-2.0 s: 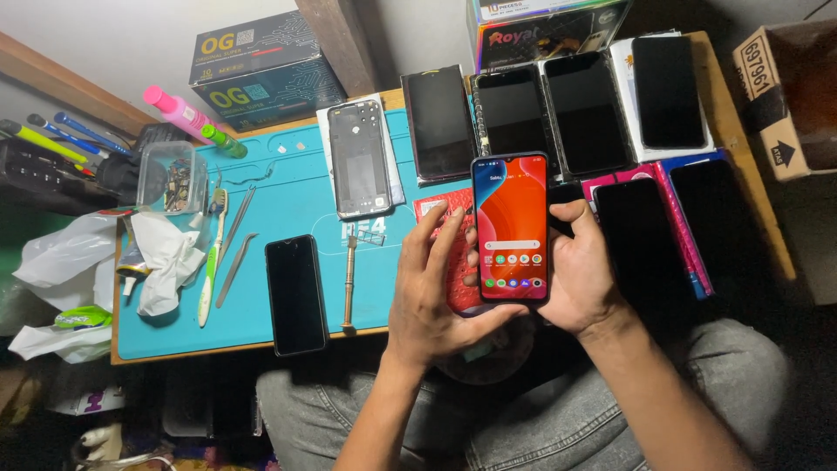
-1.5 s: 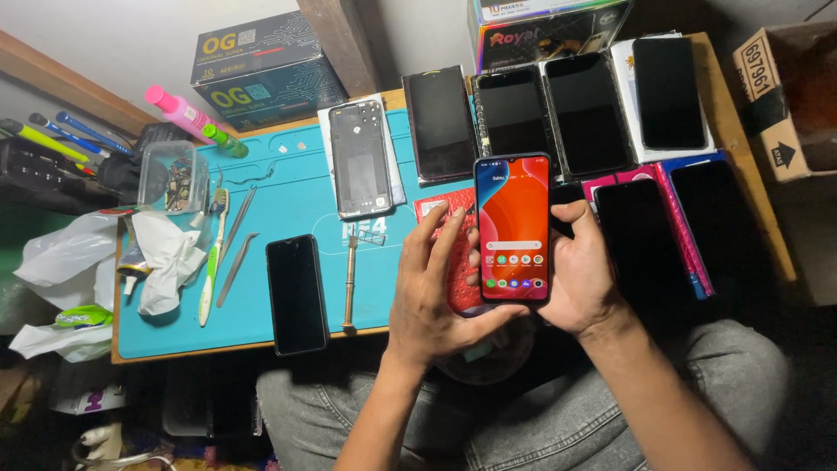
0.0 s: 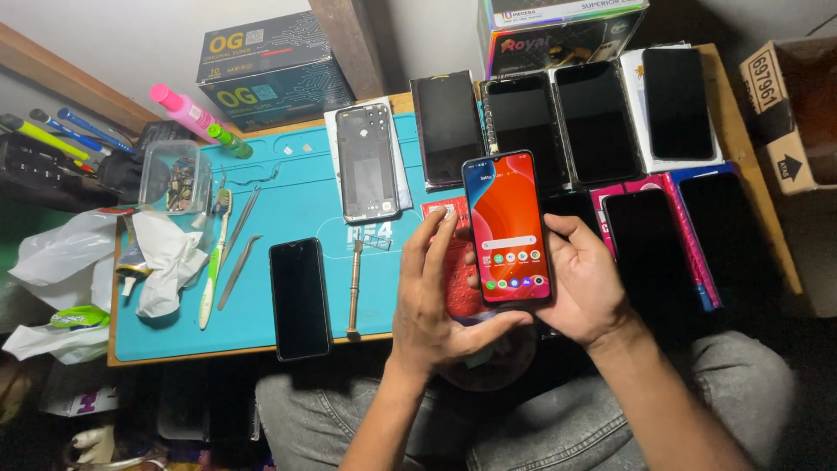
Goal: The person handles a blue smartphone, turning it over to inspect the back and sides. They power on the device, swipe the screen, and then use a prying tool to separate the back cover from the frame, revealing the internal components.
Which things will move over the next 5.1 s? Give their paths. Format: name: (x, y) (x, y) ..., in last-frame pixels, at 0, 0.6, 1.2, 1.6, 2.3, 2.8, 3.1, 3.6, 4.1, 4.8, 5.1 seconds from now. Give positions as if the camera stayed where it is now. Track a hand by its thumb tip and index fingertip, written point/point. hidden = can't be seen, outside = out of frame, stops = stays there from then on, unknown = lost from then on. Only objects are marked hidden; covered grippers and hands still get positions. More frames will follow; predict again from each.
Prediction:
blue smartphone: (507, 228) (511, 228) (520, 241) (534, 260) (499, 283) (493, 301) (497, 298) (503, 295) (465, 256) (478, 229) (494, 229)
left hand: (526, 320)/(448, 216) (510, 310)/(444, 220) (500, 314)/(443, 215) (484, 314)/(442, 221) (447, 259)/(434, 221) (461, 261)/(461, 253) (464, 258)/(468, 251) (476, 247)/(479, 233) (445, 253)/(455, 221) (439, 282)/(455, 256) (466, 267)/(477, 248)
right hand: (545, 217)/(488, 213) (548, 216)/(494, 217) (542, 221)/(503, 201) (542, 252)/(491, 200) (521, 238)/(461, 271) (506, 258)/(491, 273) (489, 260)/(470, 263) (508, 248)/(490, 266) (467, 296)/(467, 220) (487, 210)/(496, 167) (484, 214)/(507, 154)

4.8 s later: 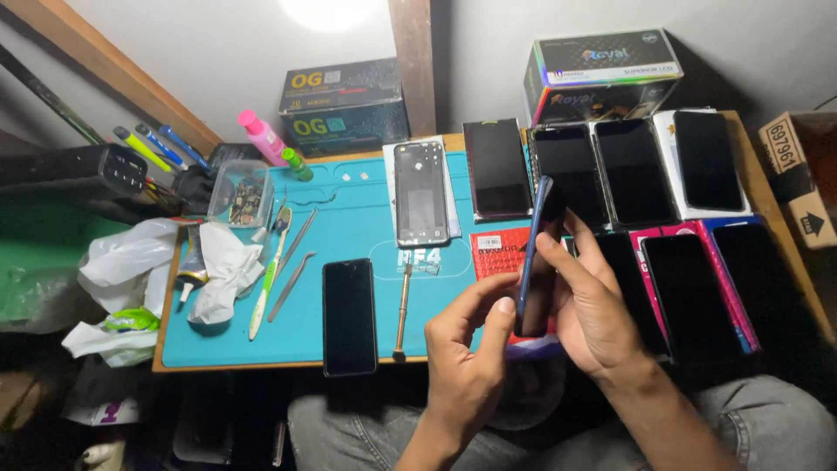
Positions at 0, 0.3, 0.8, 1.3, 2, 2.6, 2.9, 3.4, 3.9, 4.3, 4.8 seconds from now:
blue smartphone: (538, 256) (549, 258) (558, 259) (532, 266) (560, 318) (561, 312) (561, 310) (566, 313) (577, 315) stops
left hand: (508, 300)/(521, 278) (526, 291)/(535, 274) (541, 297)/(551, 279) (479, 252)/(484, 242) (510, 278)/(510, 260) (507, 265)/(511, 249) (507, 263)/(507, 250) (508, 265)/(512, 253) (517, 265)/(521, 259) (513, 268)/(521, 262) (528, 269)/(525, 257)
right hand: (543, 240)/(547, 203) (540, 244)/(557, 192) (548, 246)/(564, 196) (659, 203)/(544, 246) (552, 303)/(512, 255) (549, 294)/(514, 254) (549, 295)/(515, 251) (556, 297)/(514, 251) (563, 299)/(512, 255) (555, 300)/(512, 265) (566, 299)/(517, 257)

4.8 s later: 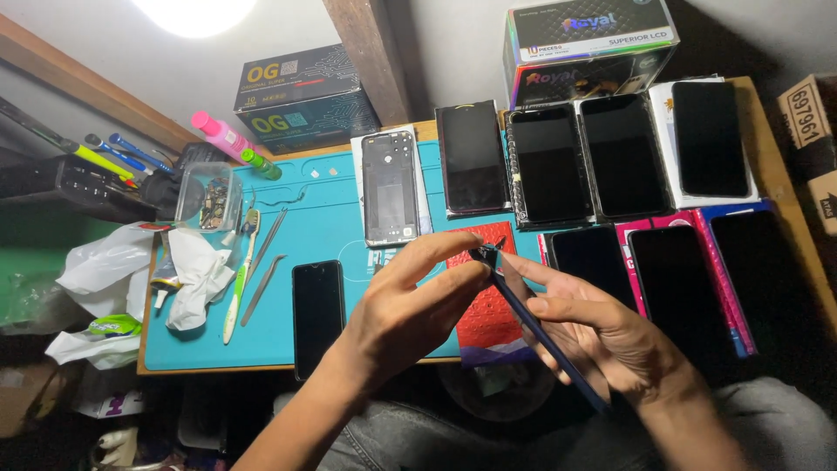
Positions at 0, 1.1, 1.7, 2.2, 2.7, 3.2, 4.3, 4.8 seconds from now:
blue smartphone: (541, 328) (547, 332) (551, 335) (541, 322) (542, 278) (528, 260) (488, 231) (496, 233)
left hand: (483, 281)/(478, 270) (480, 278)/(486, 272) (475, 276)/(497, 276) (561, 430)/(537, 300) (577, 370)/(558, 360) (497, 323)/(508, 299) (470, 312)/(479, 304) (477, 314)/(489, 295)
right hand: (532, 307)/(491, 256) (531, 310)/(488, 256) (531, 309)/(488, 262) (527, 297)/(492, 247) (537, 259)/(518, 211) (501, 250)/(526, 183) (453, 223)/(501, 151) (457, 215)/(502, 154)

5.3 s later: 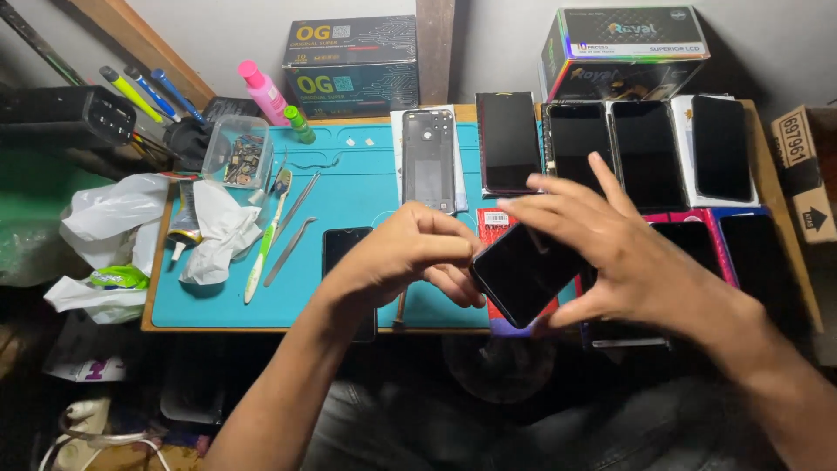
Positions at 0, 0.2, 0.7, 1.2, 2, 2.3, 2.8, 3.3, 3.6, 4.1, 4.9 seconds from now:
blue smartphone: (530, 268) (545, 241) (553, 225) (548, 225) (528, 217) (524, 214) (522, 225) (559, 213) (567, 211) (528, 216) (560, 220)
left hand: (484, 259)/(494, 269) (480, 215)/(495, 231) (503, 236)/(513, 249) (508, 253)/(516, 236) (487, 218)/(494, 204) (486, 209)/(484, 184) (503, 223)/(507, 208) (541, 259)/(554, 251) (552, 279)/(559, 253) (514, 221)/(512, 199) (536, 291)/(550, 260)
right hand: (541, 332)/(506, 205) (535, 279)/(509, 197) (539, 261)/(524, 180) (520, 274)/(520, 190) (505, 253)/(534, 188) (480, 245)/(521, 182) (505, 219)/(537, 183) (527, 216)/(560, 181) (538, 209)/(563, 183) (524, 256)/(610, 146) (553, 248)/(572, 166)

